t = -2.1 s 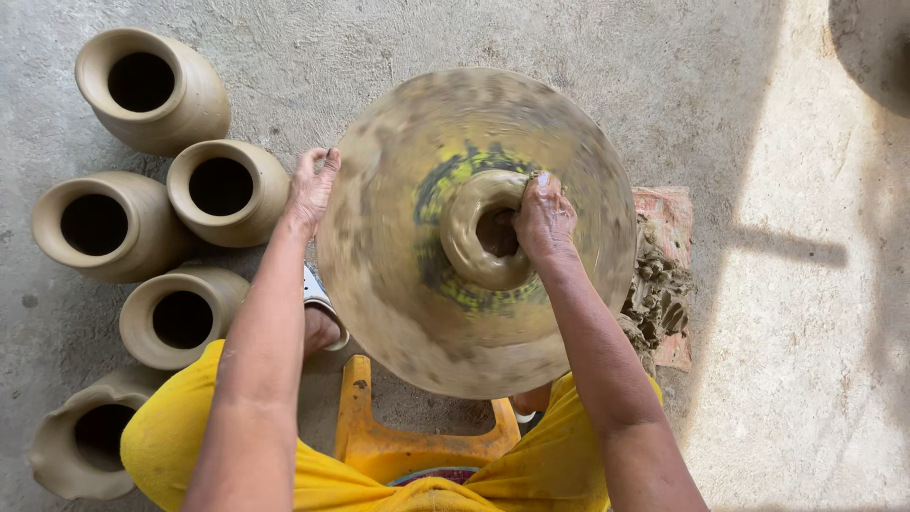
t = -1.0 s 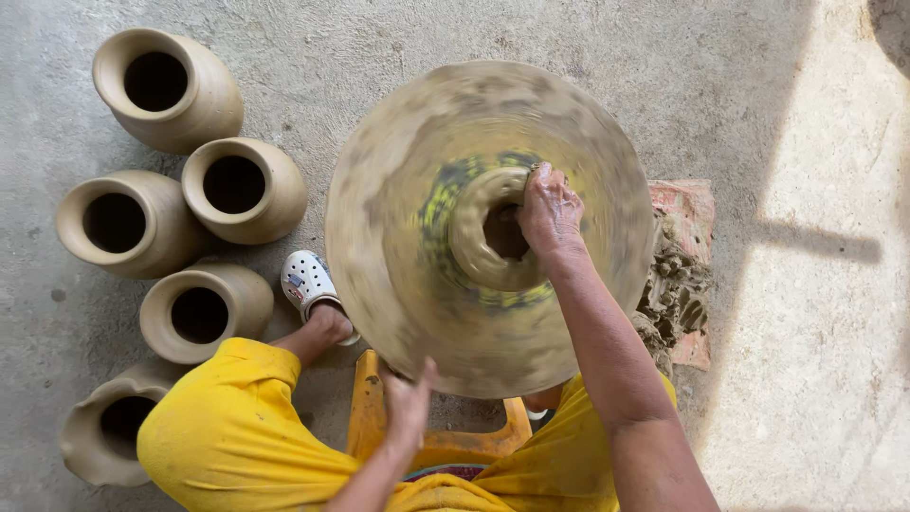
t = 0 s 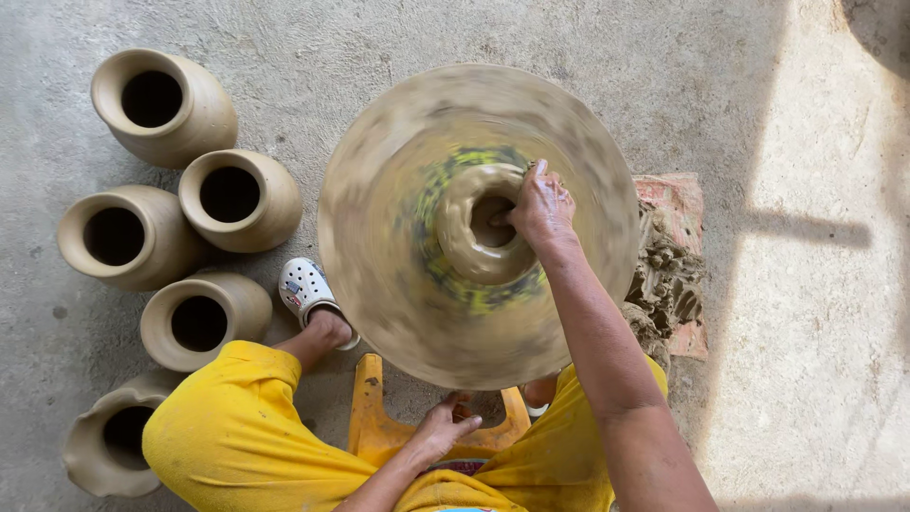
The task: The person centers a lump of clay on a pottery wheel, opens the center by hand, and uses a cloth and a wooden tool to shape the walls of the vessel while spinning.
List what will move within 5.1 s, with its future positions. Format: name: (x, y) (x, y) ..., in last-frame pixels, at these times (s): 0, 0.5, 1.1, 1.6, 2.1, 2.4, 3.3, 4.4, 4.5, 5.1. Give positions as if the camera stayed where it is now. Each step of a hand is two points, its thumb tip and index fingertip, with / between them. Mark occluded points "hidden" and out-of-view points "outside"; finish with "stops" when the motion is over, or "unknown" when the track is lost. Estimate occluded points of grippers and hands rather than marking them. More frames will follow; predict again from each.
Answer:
round pottery wheel: (479, 226) (479, 226) (479, 226) (476, 216) (473, 217) (471, 215) (500, 211) stops
wet clay vessel: (493, 223) (498, 222) (492, 214) (494, 211) (489, 212) (488, 210) (506, 211) (551, 234) stops
left hand: (479, 421)/(469, 397) (479, 429)/(470, 403) (483, 436)/(477, 404) (343, 249)/(297, 260) (329, 179)/(292, 169) (454, 361)/(441, 365) (492, 413)/(484, 395) (476, 424)/(466, 398) (477, 424)/(466, 398) (482, 406)/(490, 367)
right hand: (500, 222)/(538, 177) (503, 218)/(543, 162) (499, 220)/(542, 158) (501, 218)/(544, 157) (506, 218)/(543, 152) (497, 219)/(540, 151) (495, 213)/(542, 157) (730, 261)/(739, 254) (734, 266)/(737, 259) (677, 354)/(666, 337)

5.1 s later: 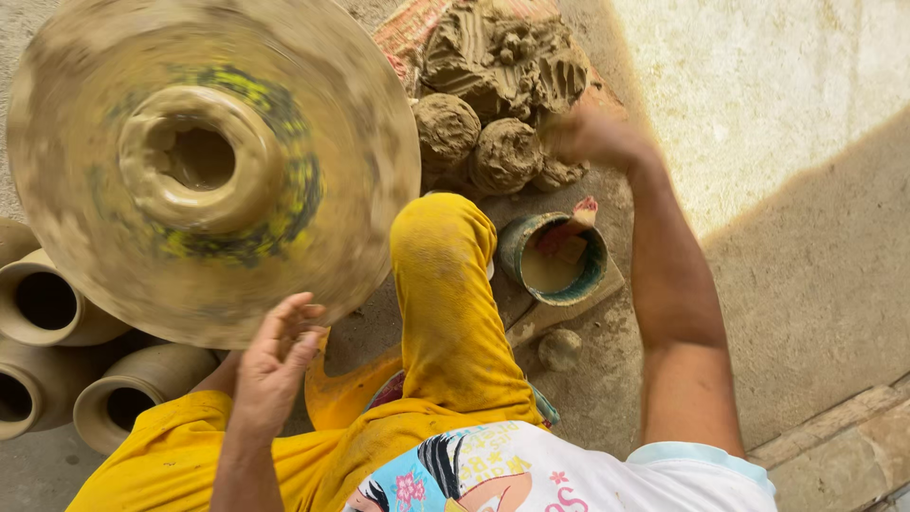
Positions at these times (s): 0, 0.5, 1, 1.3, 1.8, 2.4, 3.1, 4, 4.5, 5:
red cloth: (570, 228) (570, 228) (570, 228) (570, 228) (554, 235) (538, 242) (563, 243) (552, 239) (634, 273) (681, 291)
left hand: (316, 339)/(313, 301) (324, 340)/(313, 293) (569, 253)/(588, 213) (549, 238)/(556, 197) (550, 236)/(554, 199) (559, 258)/(567, 214) (571, 276)/(578, 233) (562, 263)/(571, 221) (609, 289)/(640, 257) (638, 308)/(670, 290)
right hand: (552, 148)/(539, 138) (532, 270)/(531, 259) (537, 334)/(549, 312) (589, 257)/(604, 249) (568, 248)/(566, 238) (540, 248)/(536, 244) (532, 240)/(530, 239) (554, 233)/(551, 236) (602, 283)/(633, 249) (659, 312)/(694, 289)

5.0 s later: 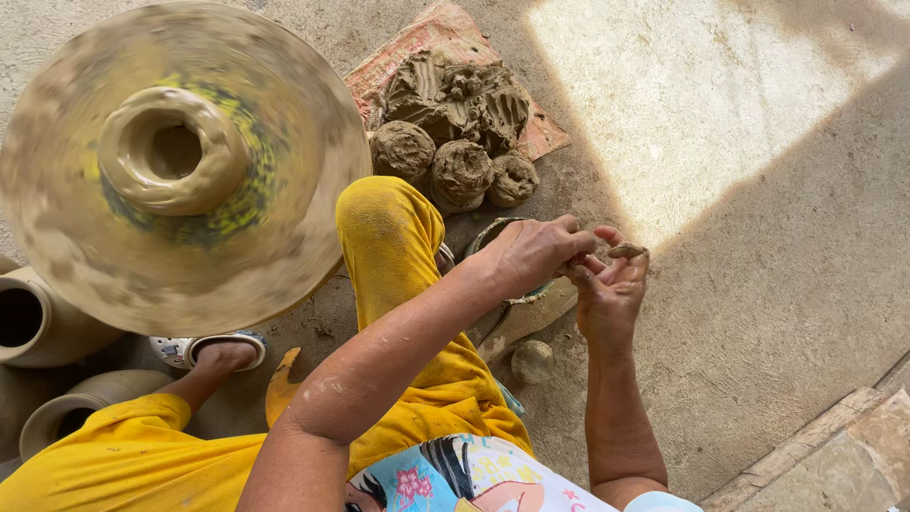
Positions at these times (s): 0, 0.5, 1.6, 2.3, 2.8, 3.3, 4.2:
wet clay vessel: (173, 151) (173, 151) (173, 151) (173, 151) (173, 151) (169, 186) (158, 193)
red cloth: (604, 249) (574, 266) (589, 226) (592, 214) (469, 135) (358, 64) (106, 108)
left hand: (568, 267)/(591, 246) (576, 258)/(581, 253) (603, 220)/(609, 211) (614, 202)/(623, 196) (612, 145)/(619, 149) (222, 176)/(167, 142) (180, 309)/(134, 336)
right hand: (582, 262)/(613, 243) (540, 277)/(537, 262) (517, 277)/(517, 262) (518, 248)/(537, 226) (546, 215)/(546, 189) outside outside

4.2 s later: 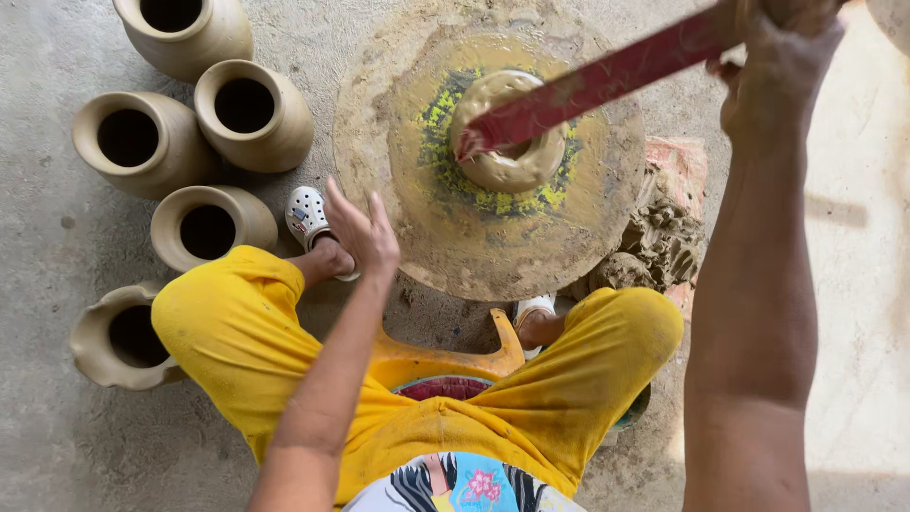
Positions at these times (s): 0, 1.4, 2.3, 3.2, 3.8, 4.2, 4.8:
round pottery wheel: (489, 148) (495, 166) (495, 166) (493, 166) (494, 162) (492, 162) (487, 172)
red cloth: (604, 80) (537, 137) (534, 141) (536, 141) (531, 140) stops
left hand: (377, 193)/(325, 179) (358, 109)/(335, 111) (374, 147)/(326, 148) (358, 154)/(319, 147) (362, 189)/(315, 196) (372, 210)/(332, 221) (339, 96)/(310, 93)
right hand: outside (529, 144)/(558, 122) (528, 148)/(555, 132) stops

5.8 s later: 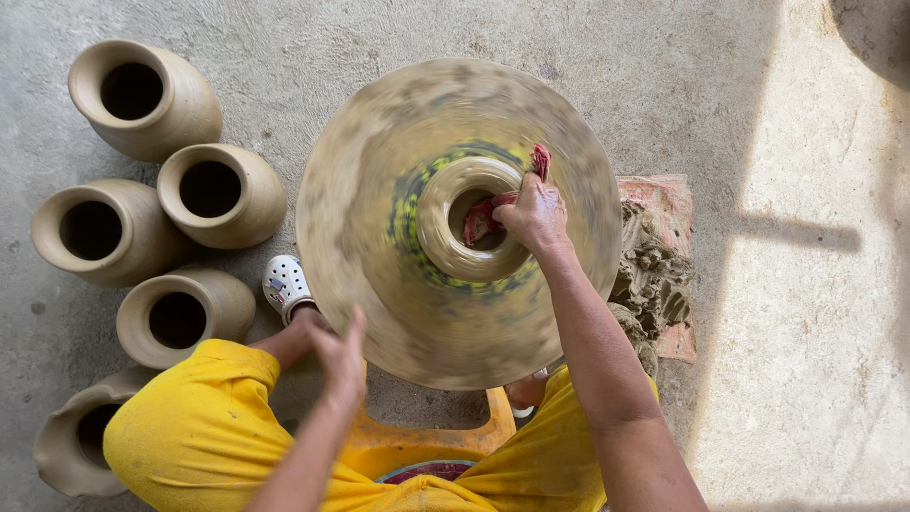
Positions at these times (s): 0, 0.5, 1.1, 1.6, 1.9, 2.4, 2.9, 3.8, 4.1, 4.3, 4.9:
red cloth: (498, 205) (498, 199) (505, 201) (505, 197) (507, 199) (509, 200) (504, 200) (508, 193) stops
left hand: (359, 309)/(310, 308) (399, 341)/(397, 339) (401, 234)/(396, 221) (469, 387)/(461, 408) (487, 405)/(474, 409) (486, 422)/(476, 413) (486, 441)/(482, 423) (337, 269)/(280, 269) (311, 155)/(261, 139) (368, 298)/(330, 314) (325, 175)/(270, 152)
right hand: (498, 211)/(519, 193) (500, 207)/(520, 191) (505, 209)/(530, 190) (507, 203)/(530, 185) (507, 207)/(528, 191) (510, 208)/(526, 193) (506, 206)/(528, 190) (511, 201)/(530, 186) (512, 201)/(532, 187) (513, 199)/(532, 185) (519, 195)/(535, 181)

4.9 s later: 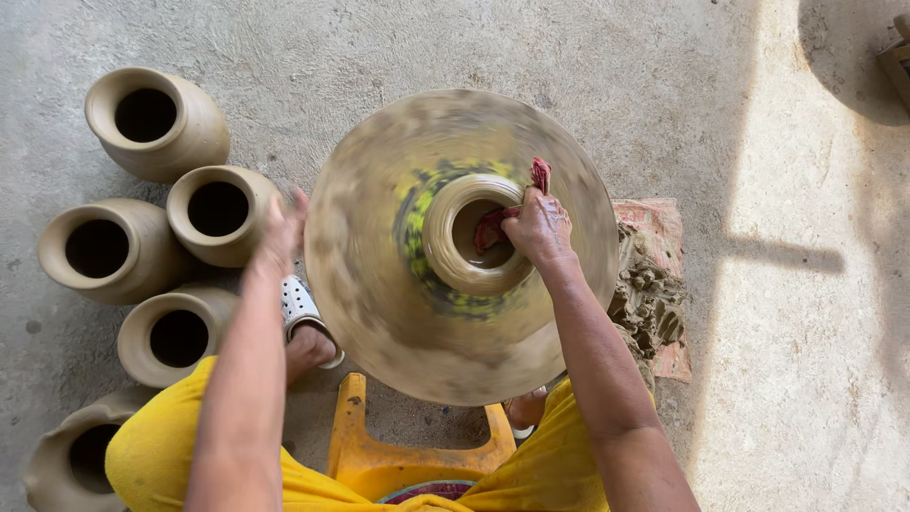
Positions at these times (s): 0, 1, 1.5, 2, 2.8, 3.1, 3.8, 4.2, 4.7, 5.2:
red cloth: (505, 219) (508, 218) (503, 211) (506, 212) (505, 211) (506, 209) (509, 206) (510, 201) (511, 203) (509, 193)
left hand: (326, 205)/(273, 184) (347, 275)/(340, 264) (495, 457)/(489, 436) (360, 202)/(353, 189) (404, 258)/(409, 239) (355, 280)/(337, 282) (399, 266)/(392, 248) (434, 371)/(419, 363) (483, 432)/(484, 425) (377, 338)/(374, 339)
right hand: (509, 221)/(524, 207) (517, 216)/(532, 202) (511, 214)/(528, 199) (514, 217)/(531, 199) (512, 212)/(530, 190) (516, 208)/(534, 185) (516, 209)/(533, 185) (515, 207)/(530, 185) (516, 202)/(533, 182) (518, 199)/(530, 177)

